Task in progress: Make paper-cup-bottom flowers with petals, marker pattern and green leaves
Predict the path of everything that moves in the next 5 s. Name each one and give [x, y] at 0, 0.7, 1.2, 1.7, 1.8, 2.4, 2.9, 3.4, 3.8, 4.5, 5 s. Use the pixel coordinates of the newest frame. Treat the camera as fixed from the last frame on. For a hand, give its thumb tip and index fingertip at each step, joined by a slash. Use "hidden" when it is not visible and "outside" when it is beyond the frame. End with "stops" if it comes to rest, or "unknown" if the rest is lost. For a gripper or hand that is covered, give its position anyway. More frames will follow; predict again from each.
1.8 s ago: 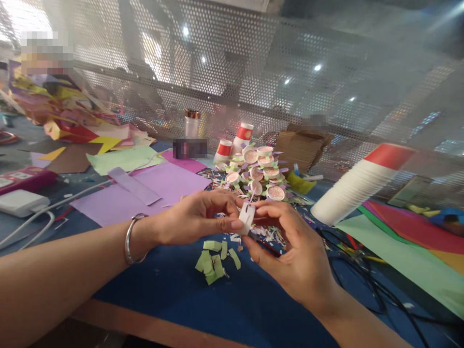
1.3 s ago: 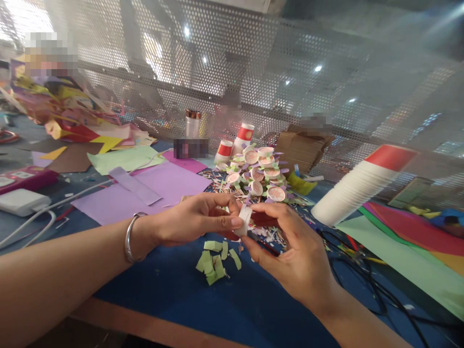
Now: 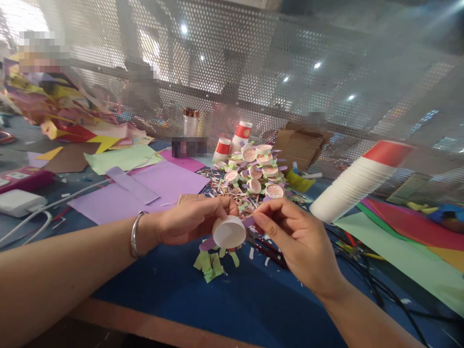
white paper cup bottom with purple petal strip: [230, 232] [233, 226] [237, 221] [238, 224] [237, 224] [237, 226] [237, 225] [235, 212] [236, 210] [234, 217] [238, 215]
left hand: [229, 222]/[232, 219] [232, 211]/[240, 213] [242, 208]/[238, 216] [244, 213]/[237, 218] [245, 213]/[236, 219] [250, 213]/[235, 224] [242, 209]/[236, 218] [233, 199]/[233, 205] [232, 199]/[232, 200] [235, 201]/[242, 216] [239, 199]/[240, 210]
right hand: [257, 215]/[256, 220] [260, 209]/[263, 198] [245, 228]/[246, 239] [244, 231]/[248, 241] [244, 232]/[247, 243] [243, 230]/[246, 243] [246, 222]/[248, 240] [244, 231]/[242, 233] [242, 232]/[242, 232] [240, 231]/[244, 208] [244, 232]/[241, 238]

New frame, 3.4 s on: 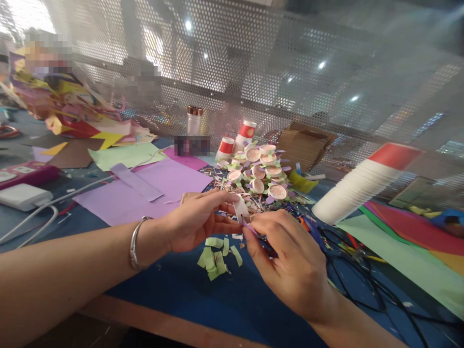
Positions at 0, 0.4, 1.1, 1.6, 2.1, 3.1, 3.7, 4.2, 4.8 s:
white paper cup bottom with purple petal strip: [241, 211] [242, 209] [239, 216] [244, 214] [246, 216] [249, 215] [246, 211] [238, 214] [241, 216]
left hand: [238, 198]/[238, 204] [237, 198]/[238, 200] [241, 200]/[248, 215] [245, 198]/[246, 209] [248, 201]/[250, 207] [259, 211]/[246, 210] [245, 200]/[248, 198] [251, 224]/[250, 213] [254, 224]/[256, 219]
right hand: [250, 230]/[248, 232] [247, 231]/[248, 232] [246, 231]/[251, 207] [250, 231]/[247, 237] [255, 236]/[251, 241] [258, 225]/[255, 240] [260, 224]/[257, 230] [263, 222]/[265, 220] [266, 225]/[264, 228]

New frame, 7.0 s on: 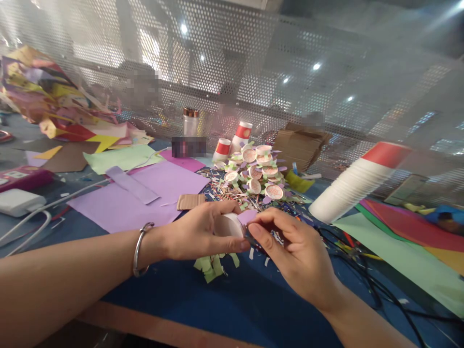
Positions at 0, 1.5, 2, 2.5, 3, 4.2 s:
white paper cup bottom with purple petal strip: [230, 227] [241, 214] [243, 223] [244, 226] stops
left hand: [255, 251]/[236, 234] [248, 237]/[249, 197] [257, 258]/[247, 212] [255, 261]/[240, 218] [253, 267]/[240, 220] [253, 259]/[252, 216]
right hand: [252, 226]/[250, 233] [256, 221]/[253, 223] [252, 230]/[254, 240] [251, 231]/[249, 241] [251, 236]/[252, 246] [260, 215]/[257, 215]

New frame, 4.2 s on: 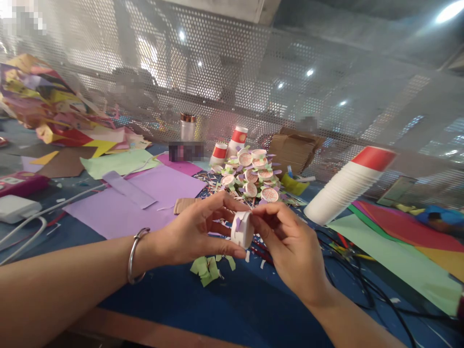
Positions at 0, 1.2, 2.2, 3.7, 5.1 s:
white paper cup bottom with purple petal strip: [241, 229] [235, 213] [233, 219] [233, 218] [241, 224]
left hand: [247, 261]/[246, 219] [237, 198]/[238, 215] [240, 206]/[232, 220] [238, 201]/[239, 226] [242, 252]/[243, 215]
right hand: [254, 218]/[252, 217] [251, 220]/[245, 221] [245, 224]/[240, 228] [244, 231]/[242, 236] [257, 224]/[255, 224]

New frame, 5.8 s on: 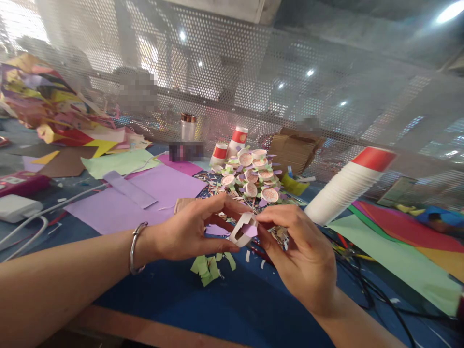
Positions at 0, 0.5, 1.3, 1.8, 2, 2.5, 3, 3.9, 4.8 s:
white paper cup bottom with purple petal strip: [244, 229] [243, 229] [232, 230] [228, 235] [228, 235] [228, 227] [233, 225] [229, 207] [229, 219]
left hand: [242, 253]/[253, 218] [239, 249]/[253, 210] [237, 239]/[252, 223] [237, 244]/[243, 238] [237, 243]/[243, 238] [239, 240]/[233, 236] [238, 228]/[235, 238] [242, 210]/[236, 212] [232, 222]/[235, 211]
right hand: [262, 225]/[257, 222] [263, 226]/[257, 224] [250, 238]/[250, 236] [247, 237]/[245, 239] [245, 238]/[245, 242] [244, 234]/[243, 224] [246, 229]/[246, 226] [233, 230]/[234, 241] [257, 214]/[257, 228]

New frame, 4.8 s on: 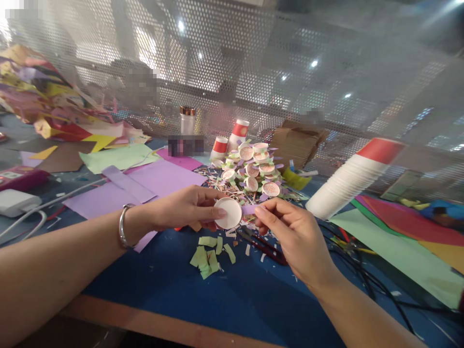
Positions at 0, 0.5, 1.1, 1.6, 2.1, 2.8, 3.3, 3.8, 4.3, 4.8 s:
white paper cup bottom with purple petal strip: [228, 213] [227, 214] [223, 217] [221, 216] [232, 205] [234, 204] [229, 195] [230, 205] [230, 207] [232, 209]
left hand: [230, 215]/[234, 205] [229, 214]/[232, 215] [231, 213]/[235, 210] [232, 204]/[233, 209] [226, 225]/[233, 186] [236, 222]/[243, 198] [231, 206]/[241, 197] [234, 219]/[239, 203] [239, 217]/[240, 208] [232, 219]/[238, 213]
right hand: [256, 207]/[256, 221] [255, 209]/[256, 222] [250, 212]/[252, 226] [242, 216]/[245, 231] [249, 210]/[251, 225] [249, 210]/[251, 226] [252, 208]/[253, 223] [248, 209]/[246, 211] [240, 224]/[239, 226] [245, 218]/[247, 225]

